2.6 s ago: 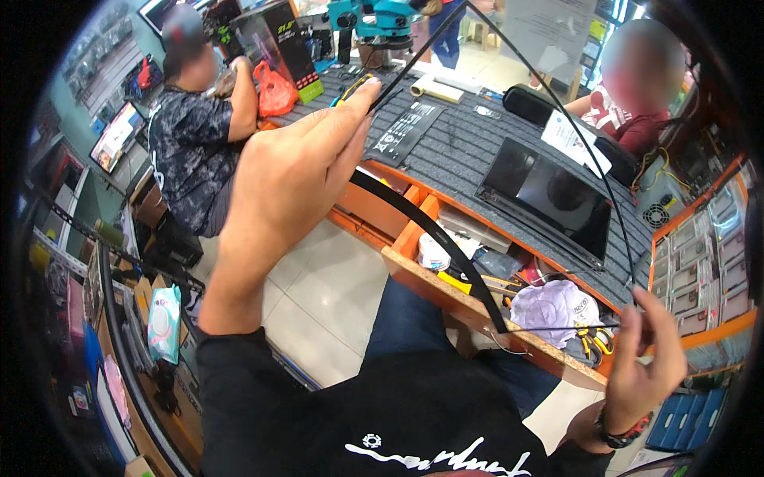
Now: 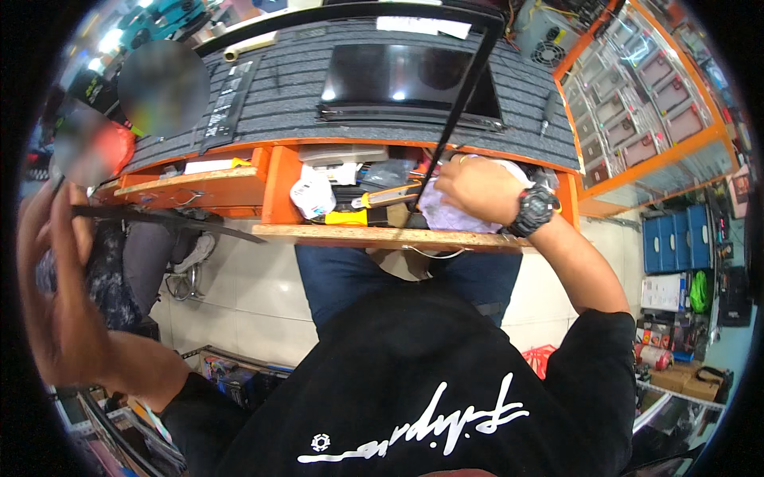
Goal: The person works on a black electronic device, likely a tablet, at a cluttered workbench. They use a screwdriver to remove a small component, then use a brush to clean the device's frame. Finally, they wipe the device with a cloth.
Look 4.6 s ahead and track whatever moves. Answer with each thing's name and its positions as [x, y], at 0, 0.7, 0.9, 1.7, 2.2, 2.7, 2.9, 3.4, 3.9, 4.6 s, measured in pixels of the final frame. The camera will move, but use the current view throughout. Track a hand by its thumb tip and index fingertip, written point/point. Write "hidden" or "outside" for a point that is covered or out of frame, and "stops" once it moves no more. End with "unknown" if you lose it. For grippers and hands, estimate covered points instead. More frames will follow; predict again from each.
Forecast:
thin black screen bezel frame: [161, 219] [179, 230] [220, 232] [233, 249] [218, 217] [229, 247] [226, 288] [217, 288] [210, 285] [210, 282]
lavender cleaning cloth: [463, 205] [571, 280] [548, 295] [365, 51] [402, 60] [426, 48] [400, 55] [387, 58] [417, 62] [431, 88]
left hand: [70, 193]/[54, 171] [149, 96]/[128, 76] [206, 66]/[188, 33] [209, 91]/[198, 44] [182, 94]/[159, 66] [186, 103]/[153, 45] [257, 65]/[256, 4] [218, 72]/[228, 12] [204, 76]/[190, 43] [175, 86]/[152, 56]
right hand: [448, 200]/[451, 188] [612, 237]/[620, 202] [633, 144]/[704, 115] [352, 27]/outside [438, 11]/outside outside [428, 6]/outside [423, 2]/outside outside [409, 2]/outside

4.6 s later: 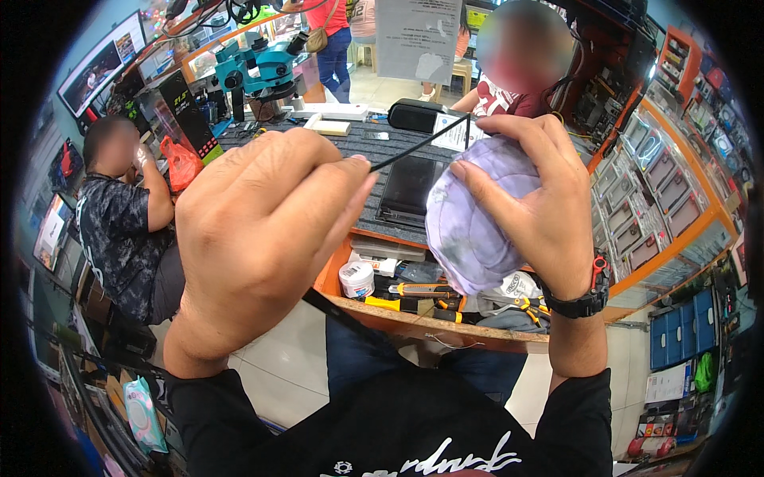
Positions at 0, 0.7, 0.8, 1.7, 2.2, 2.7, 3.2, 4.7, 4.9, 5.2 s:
thin black screen bezel frame: [328, 308] [348, 289] [357, 288] [389, 267] [375, 254] [379, 263] [325, 197] [395, 306] [409, 316] [413, 285]
lavender cleaning cloth: [475, 221] [432, 241] [415, 252] [477, 263] [473, 210] [461, 268] [454, 258] [372, 165] [371, 188] [428, 190]
left hand: [347, 185]/[352, 167] [328, 185]/[360, 119] [330, 170]/[365, 133] [212, 162]/[222, 122] [208, 256]/[198, 220] [284, 232]/[277, 209] [270, 214]/[263, 198] [283, 208]/[273, 181] [274, 203]/[270, 185] [246, 204]/[246, 191]
right hand: [473, 167]/[491, 140] [430, 168]/[434, 151] [410, 178]/[414, 158] [490, 210]/[510, 195] [480, 142]/[492, 136] [411, 192]/[410, 180] [419, 197]/[420, 186] [371, 196]/[339, 158] [381, 189]/[356, 156] [441, 174]/[425, 149]

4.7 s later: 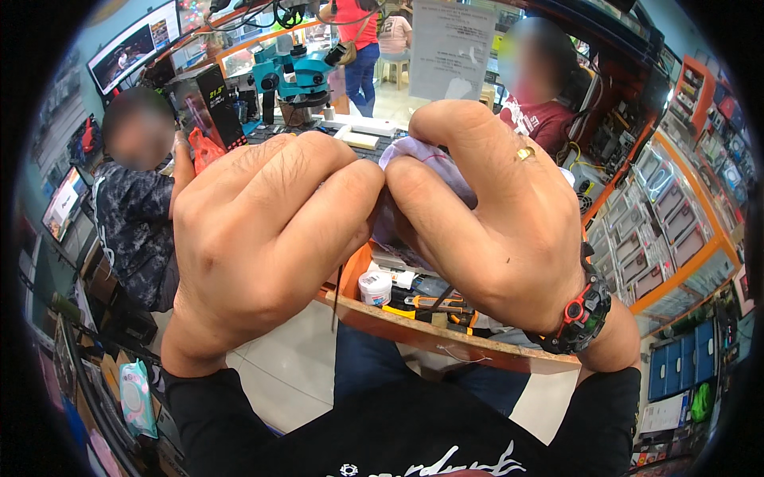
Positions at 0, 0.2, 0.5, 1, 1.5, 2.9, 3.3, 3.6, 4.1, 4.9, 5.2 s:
thin black screen bezel frame: [444, 296] [454, 306] [456, 281] [480, 278] [465, 264] [450, 293] [461, 305] [573, 344] [619, 411] [632, 387] [633, 392]
lavender cleaning cloth: [412, 179] [408, 200] [459, 207] [505, 218] [534, 236] [504, 312] stops
left hand: [350, 204]/[355, 177] [340, 198]/[349, 180] [312, 196]/[323, 182] [283, 193]/[286, 181] [266, 184]/[268, 168] [322, 132]/[323, 112] [376, 121]/[385, 90] [345, 109]/[355, 54] [417, 278]/[423, 261] [398, 281]/[404, 274] [398, 282]/[404, 275]
right hand: [426, 203]/[410, 166] [434, 198]/[422, 167] [480, 191]/[473, 168] [523, 188]/[525, 170] [562, 179]/[566, 168] [537, 281]/[500, 260] [552, 289]/[529, 264] [672, 332]/[674, 305] [652, 428]/[656, 423] [649, 425]/[652, 420] outside

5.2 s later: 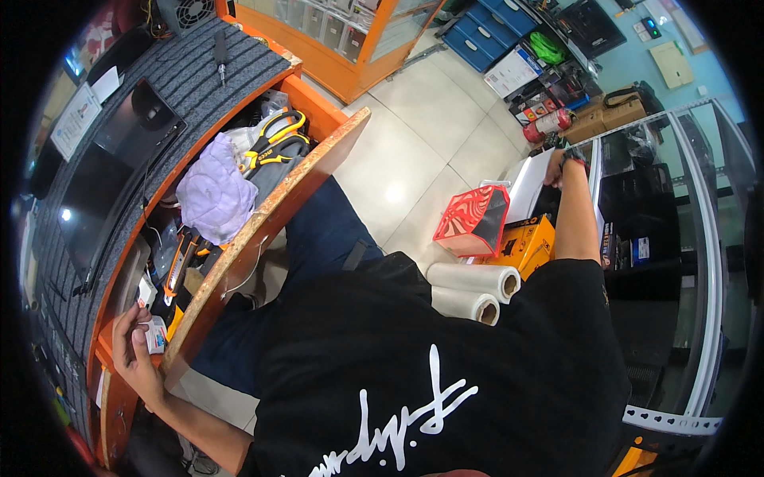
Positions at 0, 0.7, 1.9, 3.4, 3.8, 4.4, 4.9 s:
thin black screen bezel frame: [462, 84] [474, 91] hidden [108, 196] [104, 200] [109, 204] [114, 209]
right hand: [547, 175]/[549, 172] [521, 101]/[523, 96] unknown

